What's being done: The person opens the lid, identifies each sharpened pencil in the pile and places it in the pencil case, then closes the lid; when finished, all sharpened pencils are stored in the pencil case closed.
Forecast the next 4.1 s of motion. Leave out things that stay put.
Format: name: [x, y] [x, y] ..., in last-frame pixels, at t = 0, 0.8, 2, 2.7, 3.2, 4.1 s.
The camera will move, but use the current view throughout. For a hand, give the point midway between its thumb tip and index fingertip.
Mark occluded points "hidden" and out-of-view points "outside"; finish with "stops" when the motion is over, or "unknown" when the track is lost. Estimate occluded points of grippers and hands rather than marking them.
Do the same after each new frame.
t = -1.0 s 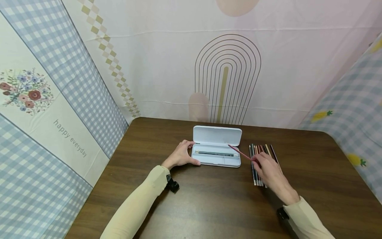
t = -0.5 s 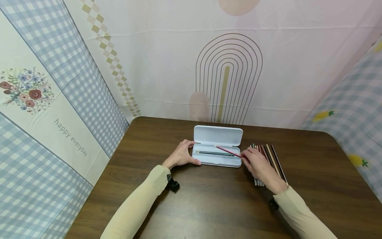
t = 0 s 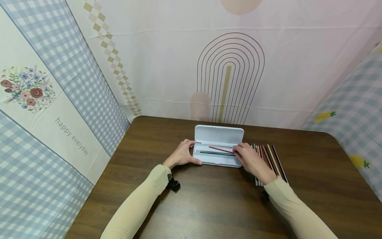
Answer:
red pencil: [226, 151] [217, 150] stops
right hand: [234, 153] [227, 150] [227, 151] [228, 151] [229, 149] [243, 161]

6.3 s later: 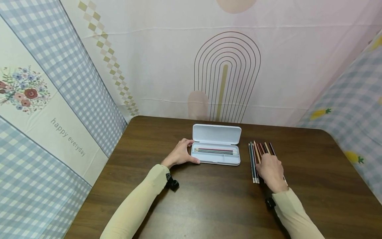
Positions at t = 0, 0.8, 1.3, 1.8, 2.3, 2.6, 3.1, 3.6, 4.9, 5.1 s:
yellow pencil: [258, 157] [255, 153] [241, 148] [228, 146] [219, 146] [216, 147] stops
right hand: [262, 167] [261, 165] [250, 157] [238, 150] [228, 148] [226, 149] [223, 147] [223, 147] [242, 152] [249, 155]

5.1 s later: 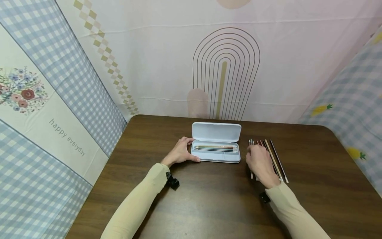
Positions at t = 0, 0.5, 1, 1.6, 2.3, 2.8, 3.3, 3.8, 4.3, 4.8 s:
pinkish-red pencil: [254, 153] [254, 153] [254, 153] [258, 159] [257, 150] [239, 147] [222, 147] [214, 146] stops
right hand: [249, 153] [260, 163] [260, 164] [261, 164] [261, 161] [247, 153] [230, 149] [222, 148] stops

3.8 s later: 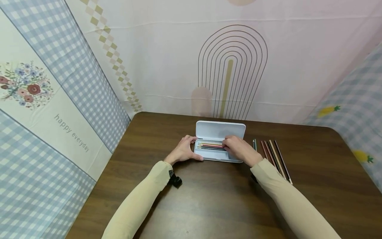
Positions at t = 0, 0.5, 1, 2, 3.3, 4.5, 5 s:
dark blue pencil: [254, 145] [254, 145] [254, 145] hidden [254, 155] [256, 148] [245, 146]
right hand: [226, 148] [223, 148] [223, 148] [238, 148] [257, 163] [261, 162] [255, 157]

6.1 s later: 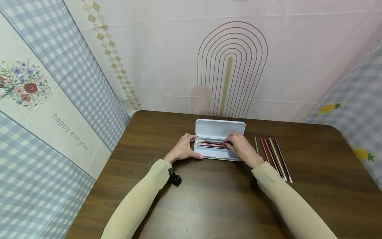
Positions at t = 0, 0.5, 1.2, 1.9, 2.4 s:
pale blue pencil case lid: [220, 128] [220, 128] [220, 128] [219, 132] [219, 143]
right hand: [227, 143] [226, 143] [227, 140] [243, 127] [237, 147]

